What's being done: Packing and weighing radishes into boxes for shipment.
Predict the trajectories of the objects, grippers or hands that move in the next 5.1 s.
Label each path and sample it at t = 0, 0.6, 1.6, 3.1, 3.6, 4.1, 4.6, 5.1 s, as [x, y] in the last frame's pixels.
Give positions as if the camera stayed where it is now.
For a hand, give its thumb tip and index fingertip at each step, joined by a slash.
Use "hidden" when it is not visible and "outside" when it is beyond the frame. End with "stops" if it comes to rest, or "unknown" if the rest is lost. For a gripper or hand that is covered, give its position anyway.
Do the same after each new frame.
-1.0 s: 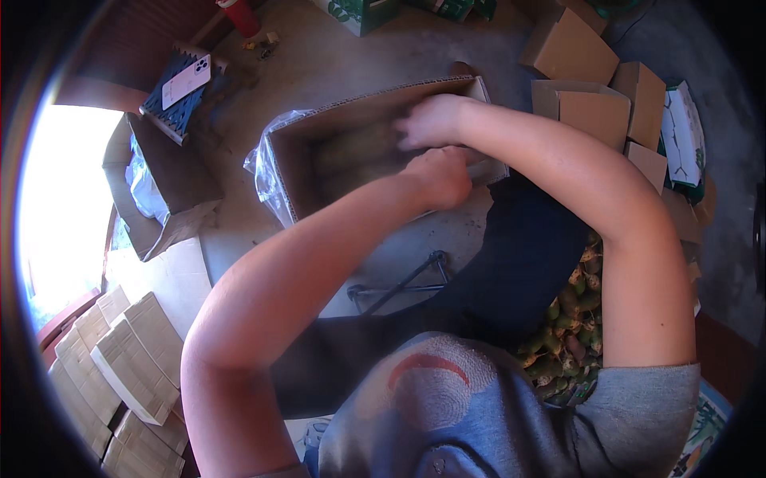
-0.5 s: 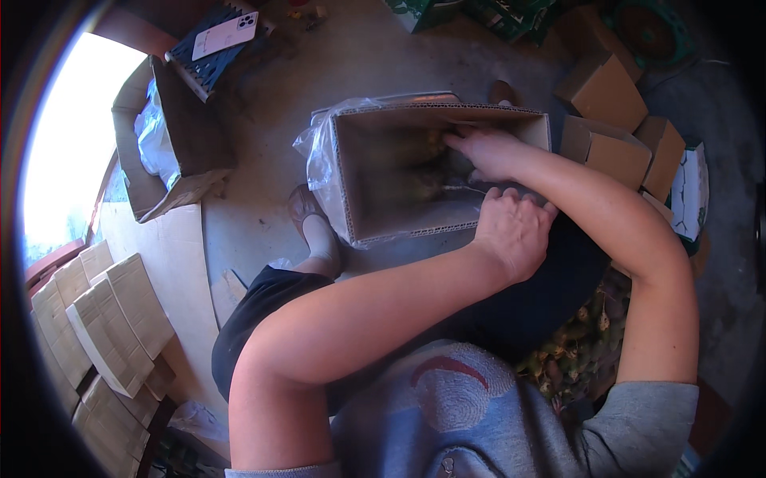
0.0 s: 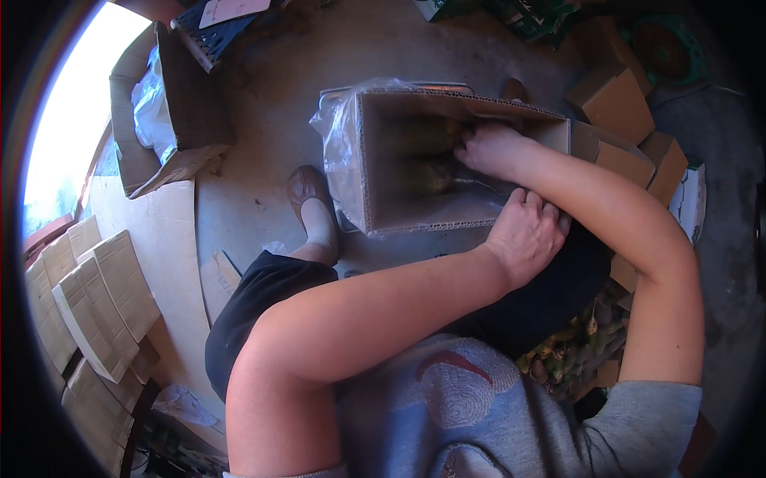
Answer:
open cardboard box with plastic liner: [443, 160] [441, 164] [483, 219] [459, 186] [455, 188] [454, 185] [456, 176] [457, 182]
left hand: [545, 231]/[561, 207] [542, 232]/[557, 213] [476, 167]/[463, 129] [406, 278]/[415, 259] [401, 277]/[408, 260] [396, 280]/[402, 263] [402, 279]/[404, 261] [418, 265]/[421, 252]
right hand: [486, 164]/[472, 152] [489, 148]/[487, 149] unknown

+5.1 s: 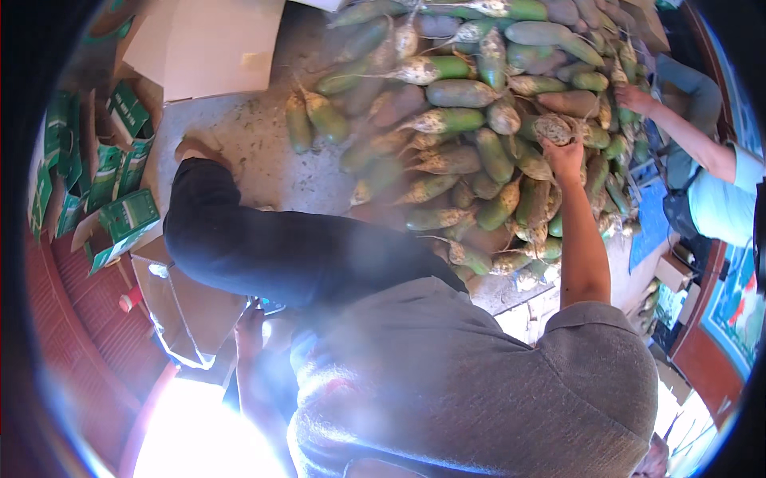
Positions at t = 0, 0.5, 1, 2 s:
large green radish with pale root end: [553, 129] [481, 132] [434, 139] [424, 141]
left hand: [261, 308]/[260, 297] [243, 312]/[239, 301] [234, 314]/[229, 303] [168, 305]/[162, 291]
right hand: [547, 141]/[563, 123] [527, 133]/[512, 128] [497, 145]/[501, 141] [590, 104]/[590, 102]

